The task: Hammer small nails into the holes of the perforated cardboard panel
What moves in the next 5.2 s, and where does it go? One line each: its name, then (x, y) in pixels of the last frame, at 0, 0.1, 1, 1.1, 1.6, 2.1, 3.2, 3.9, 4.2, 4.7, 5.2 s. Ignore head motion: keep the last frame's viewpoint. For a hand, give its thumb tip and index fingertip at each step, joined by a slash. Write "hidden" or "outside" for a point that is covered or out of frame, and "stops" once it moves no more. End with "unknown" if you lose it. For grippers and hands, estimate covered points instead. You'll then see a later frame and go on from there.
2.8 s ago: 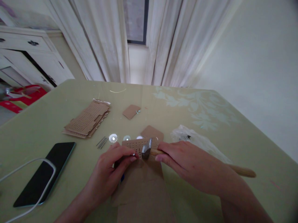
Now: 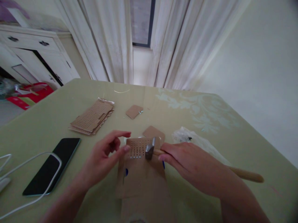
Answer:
hammer with wooden handle: hidden hidden (190, 159) (190, 159) (189, 159) (186, 161) (184, 157) (183, 158) (182, 157) (190, 148) (185, 147)
small steel nail: hidden hidden (138, 152) (141, 153) (141, 154) (141, 154) (143, 156) (144, 157) stops
left hand: (126, 145)/(128, 135) (117, 138)/(118, 133) (136, 152)/(136, 154) (137, 153)/(139, 155) (137, 154)/(140, 157) (135, 155)/(142, 154) (138, 156)/(143, 158) (143, 162)/(141, 144) (144, 163)/(139, 140) (135, 145)/(132, 144) (139, 142)/(136, 143)

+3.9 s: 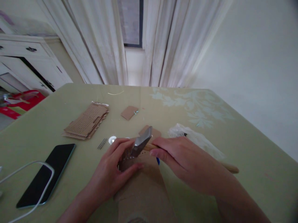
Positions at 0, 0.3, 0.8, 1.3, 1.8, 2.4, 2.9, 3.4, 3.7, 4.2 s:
hammer with wooden handle: (177, 154) (176, 152) (183, 143) (179, 143) (171, 139) (170, 139) (171, 139) (168, 142) (171, 143) (173, 143)
perforated cardboard panel: (142, 182) (142, 182) (142, 181) (143, 181) (137, 180) (139, 180) (142, 180) (135, 184) stops
small steel nail: hidden hidden hidden hidden hidden hidden hidden hidden (102, 143) (111, 133)
left hand: (139, 161)/(136, 144) (140, 162)/(135, 140) (130, 145)/(128, 145) (134, 142)/(133, 143) (135, 147)/(134, 146) (133, 146)/(130, 145) (134, 145)/(132, 143) (102, 140)/(98, 138) (99, 142)/(99, 146) (110, 136)/(112, 134)
right hand: (149, 150)/(152, 158) (148, 148)/(153, 157) (159, 133)/(161, 142) (157, 132)/(162, 143) (149, 137)/(153, 143) (150, 137)/(153, 141) (150, 136)/(153, 144) (146, 143)/(150, 148) (148, 142)/(154, 151) (151, 141)/(157, 151)

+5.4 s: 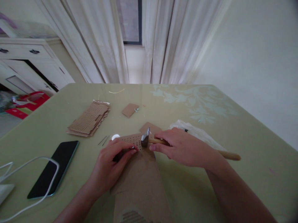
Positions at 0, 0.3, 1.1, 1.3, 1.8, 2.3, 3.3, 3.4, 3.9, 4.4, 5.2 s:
hammer with wooden handle: (179, 146) (179, 146) (180, 146) (181, 145) (177, 147) (178, 151) (174, 149) (179, 146) (171, 141) (171, 141) (177, 140)
small steel nail: (134, 148) (133, 148) (137, 148) (138, 149) (138, 149) (139, 153) hidden hidden (138, 154) stops
left hand: (133, 149)/(136, 150) (133, 148)/(136, 149) (136, 149)/(138, 151) (136, 149)/(139, 150) (136, 150)/(139, 152) (136, 152)/(140, 155) (138, 153)/(135, 136) (132, 146)/(128, 131) (129, 138)/(129, 137) (117, 132)/(120, 133) (117, 137)/(119, 137)
right hand: (151, 146)/(160, 151) (150, 147)/(161, 151) (151, 139)/(155, 148) (150, 141)/(158, 149) (147, 144)/(155, 151) (146, 149)/(155, 156) (147, 148)/(154, 155) (152, 139)/(156, 148) (148, 134)/(151, 142) (150, 136)/(154, 146) (153, 134)/(156, 145)

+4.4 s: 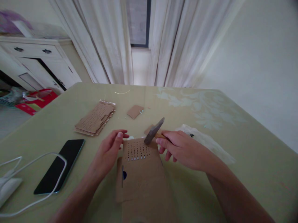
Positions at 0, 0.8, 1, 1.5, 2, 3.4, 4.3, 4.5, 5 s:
hammer with wooden handle: (178, 146) (184, 146) (188, 146) (189, 149) (190, 156) (190, 162) (189, 160) (184, 158) (186, 142)
perforated cardboard panel: (144, 181) (144, 181) (142, 184) (143, 183) (143, 184) (144, 184) (143, 185) (144, 187) (142, 187)
small steel nail: hidden (125, 139) (139, 151) (143, 154) (145, 155) (145, 158) hidden hidden (151, 161)
left hand: (123, 133)/(125, 134) (124, 138)/(125, 138) (139, 152)/(140, 153) (144, 155)/(145, 157) (144, 157)/(146, 158) (143, 157)/(147, 160) (149, 165)/(146, 147) (150, 168)/(146, 144) (135, 142)/(131, 131)
right hand: (156, 139)/(160, 150) (160, 138)/(162, 149) (162, 138)/(166, 149) (161, 139)/(161, 148) (161, 150)/(168, 158) (158, 154)/(165, 162) (156, 153)/(162, 161) (155, 154)/(160, 162) (163, 133)/(168, 146)

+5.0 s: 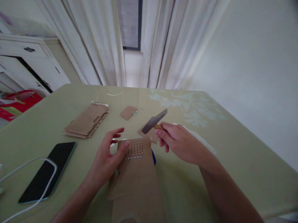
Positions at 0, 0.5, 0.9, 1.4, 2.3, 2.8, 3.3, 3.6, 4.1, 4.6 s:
hammer with wooden handle: (175, 138) (173, 165) (171, 165) (169, 163) (171, 169) (170, 170) (169, 171) (168, 172) (169, 171) (169, 170)
perforated cardboard panel: (136, 181) (140, 175) (139, 173) (139, 176) (139, 176) (138, 180) (141, 180) (143, 180) (142, 179) (142, 177)
small steel nail: hidden hidden hidden hidden hidden hidden (116, 168) (122, 163) (147, 155) (145, 154)
left hand: (128, 141)/(125, 131) (134, 144)/(132, 147) (135, 146)/(134, 149) (115, 150)/(112, 151) (110, 153)/(112, 156) (107, 172)/(106, 178) (110, 174)/(111, 178) (119, 164)/(119, 163) (145, 152)/(145, 152) (145, 151)/(145, 154)
right hand: (155, 131)/(160, 142) (166, 134)/(164, 145) (163, 139)/(163, 151) (165, 138)/(160, 149) (162, 140)/(157, 148) unknown

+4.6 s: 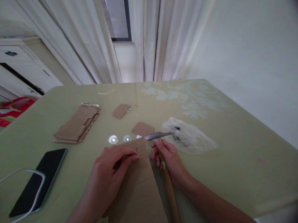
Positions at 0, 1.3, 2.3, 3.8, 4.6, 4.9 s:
hammer with wooden handle: (165, 169) (168, 167) (185, 180) (172, 169) stops
perforated cardboard panel: (134, 181) (134, 182) (135, 190) (134, 178) stops
small steel nail: (137, 155) (139, 158) (139, 158) (134, 150) (134, 156) (134, 154)
left hand: (137, 153)/(137, 155) (136, 156)/(139, 159) (137, 156)/(140, 162) (132, 149)/(134, 152) (134, 155)/(137, 159) (133, 154)/(137, 157)
right hand: (155, 139)/(152, 148) (161, 136)/(153, 144) (158, 139)/(160, 152) (161, 138)/(159, 151) (159, 140)/(158, 152) (159, 140)/(158, 152)

